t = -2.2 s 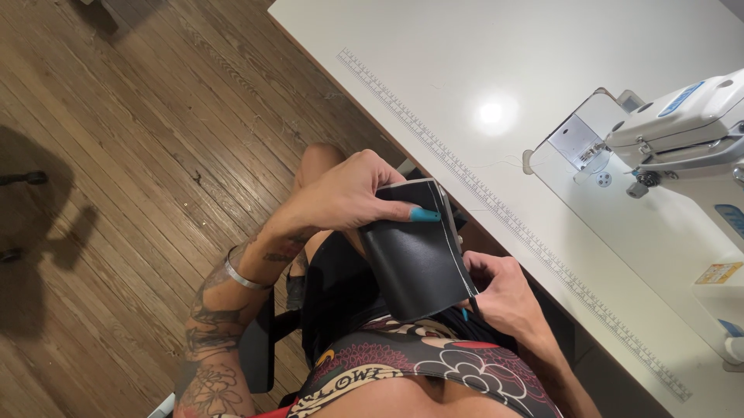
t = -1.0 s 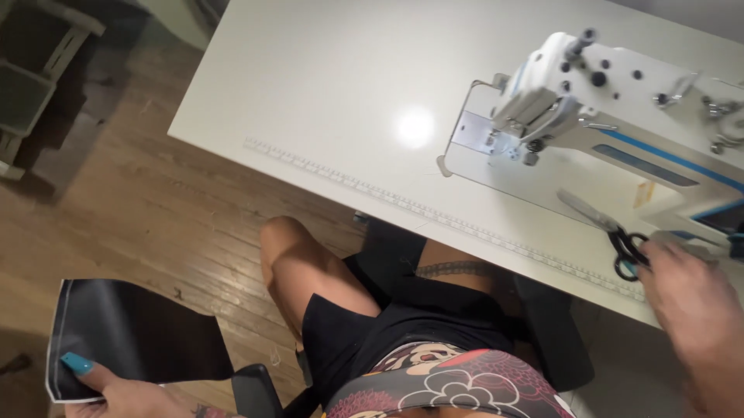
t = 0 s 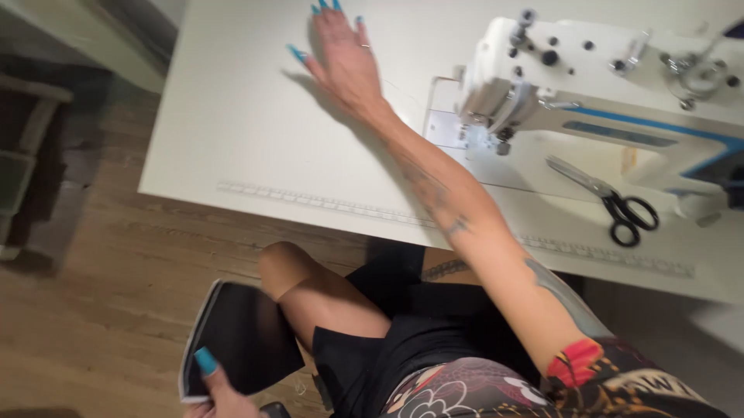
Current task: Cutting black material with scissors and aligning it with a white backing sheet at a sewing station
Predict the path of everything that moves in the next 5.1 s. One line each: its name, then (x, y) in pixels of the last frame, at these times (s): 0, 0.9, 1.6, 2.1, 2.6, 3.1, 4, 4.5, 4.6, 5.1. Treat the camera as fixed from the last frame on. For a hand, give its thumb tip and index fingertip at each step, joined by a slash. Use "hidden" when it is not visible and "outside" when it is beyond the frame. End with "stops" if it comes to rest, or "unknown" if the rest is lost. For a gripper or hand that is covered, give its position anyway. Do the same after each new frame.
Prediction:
stitched black and white material strip: (242, 339) (144, 395) (278, 276) (241, 309) (313, 279) (311, 275) (408, 283) (378, 252) (388, 210) (472, 207)
left hand: (201, 362)/(217, 399) outside (235, 320)/(246, 372) (182, 347)/(222, 346) (293, 327)/(308, 328) (284, 304)/(245, 368) (389, 360)/(304, 273) (227, 227)/(248, 242) (218, 199)/(220, 247) (334, 180)/(332, 153)
right hand: (300, 53)/(317, 15) (225, 287)/(209, 282) (330, 332)/(327, 287) (348, 313)/(336, 201) (364, 248)/(375, 255) (373, 305)/(386, 261) (424, 256)/(449, 259) (509, 269)/(513, 213) (567, 262)/(575, 223) (667, 225)/(675, 204)

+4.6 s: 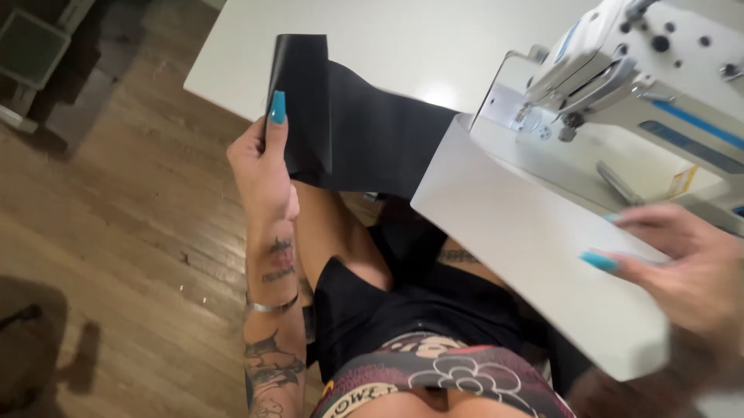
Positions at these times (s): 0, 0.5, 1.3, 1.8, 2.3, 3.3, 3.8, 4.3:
stitched black and white material strip: (439, 163) (515, 186) (443, 149) (424, 141) (415, 145) (411, 150) (406, 143) (393, 140)
left hand: (278, 106)/(268, 156) (391, 121)/(398, 91) (426, 156)/(446, 122) (403, 157)/(421, 128) (382, 153)/(400, 122) (413, 172)/(412, 135) (411, 194)/(413, 159) (405, 208)/(415, 179)
right hand: (595, 260)/(616, 225) (700, 253)/(714, 235) (602, 183)/(608, 170) (436, 196)/(437, 142) (446, 197)/(440, 158) (428, 194)/(415, 148) (422, 167)/(420, 114) (404, 134)/(407, 112)

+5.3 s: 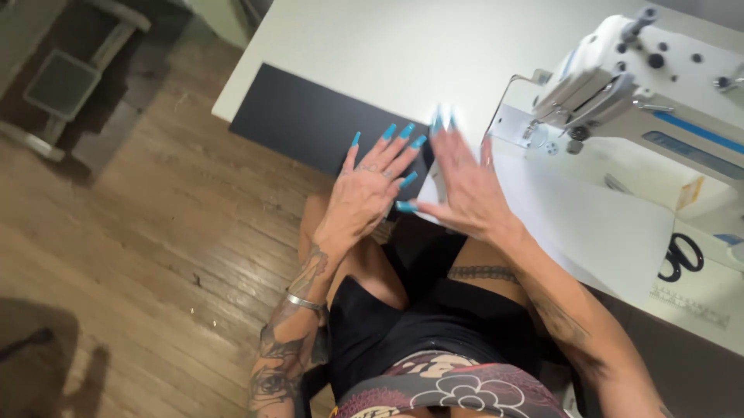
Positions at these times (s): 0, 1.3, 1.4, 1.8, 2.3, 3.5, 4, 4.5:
stitched black and white material strip: (430, 168) (520, 162) stops
left hand: (405, 179)/(418, 147) (499, 167)/(517, 138) (501, 164)/(520, 134) (500, 159)/(519, 130) (494, 161)/(513, 133) (494, 164)/(513, 135) (494, 164)/(512, 135) (501, 160)/(513, 114)
right hand: (404, 207)/(430, 126) (515, 212)/(528, 158) (517, 208)/(528, 155) (515, 202)/(528, 155) (510, 203)/(522, 155) (513, 205)/(522, 157) stops

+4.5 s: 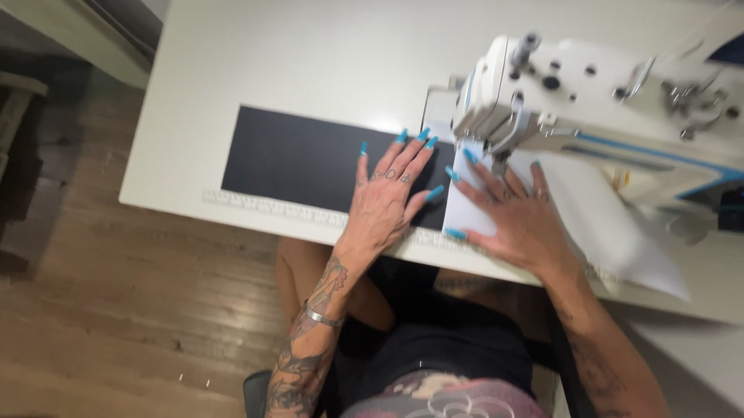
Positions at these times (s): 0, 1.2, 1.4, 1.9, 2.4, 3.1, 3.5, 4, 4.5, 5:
left hand: (433, 192)/(432, 145) (453, 182)/(451, 149) (450, 205)/(454, 174) (451, 179)/(450, 143) (454, 216)/(453, 178) (434, 177)/(442, 143) (430, 150)/(433, 113) (436, 209)/(459, 177) (434, 215)/(450, 182) (424, 218)/(425, 174)
right hand: (462, 232)/(456, 180) (469, 223)/(480, 179) (467, 219)/(478, 178) (472, 217)/(480, 181) (472, 222)/(476, 185) (497, 235)/(484, 204) (518, 220)/(516, 181) (523, 218)/(525, 190) (464, 226)/(465, 195) (463, 233)/(477, 185)

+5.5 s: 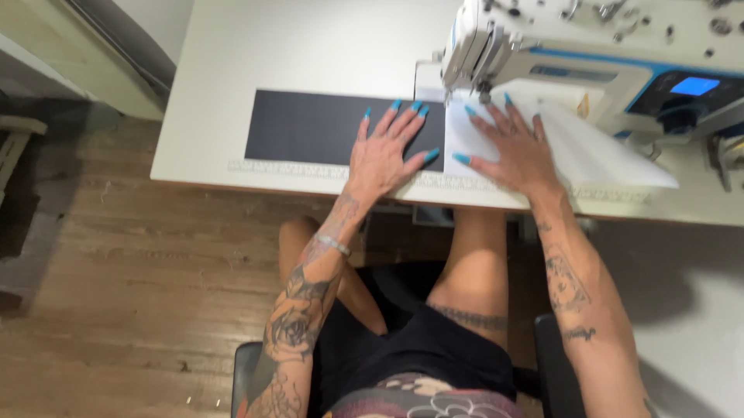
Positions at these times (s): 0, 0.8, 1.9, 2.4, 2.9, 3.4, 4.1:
stitched black and white material strip: (445, 137) (442, 118) (444, 99) (440, 86) (439, 76) (442, 73) (435, 55)
left hand: (429, 155)/(425, 116) (428, 130)/(421, 90) (426, 109)/(422, 74) (424, 97)/(421, 63) (424, 86)/(422, 52) (428, 81)/(425, 48) (426, 62)/(420, 31)
right hand: (466, 160)/(469, 118) (464, 135)/(472, 96) (463, 118)/(502, 99) (462, 109)/(509, 117) (467, 98)/(514, 116) (476, 100)/(515, 119) (507, 88)/(514, 98)

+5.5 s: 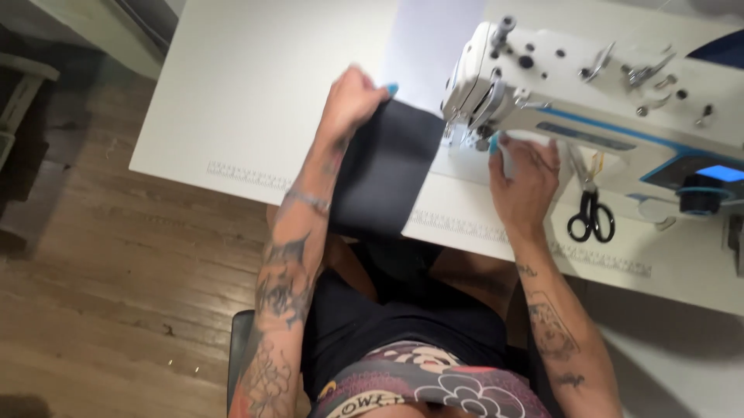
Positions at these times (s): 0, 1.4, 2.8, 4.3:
stitched black and white material strip: (407, 122) (394, 266) (374, 265) (272, 104)
black-handled scissors: (588, 195) (591, 204) (447, 240) (496, 228)
left hand: (391, 97)/(372, 94) (389, 289)/(386, 282) (386, 303)/(398, 316) (230, 134)/(238, 139)
right hand: (494, 149)/(499, 140) (590, 247)/(615, 236) (459, 265)/(476, 246) (504, 259)/(507, 258)

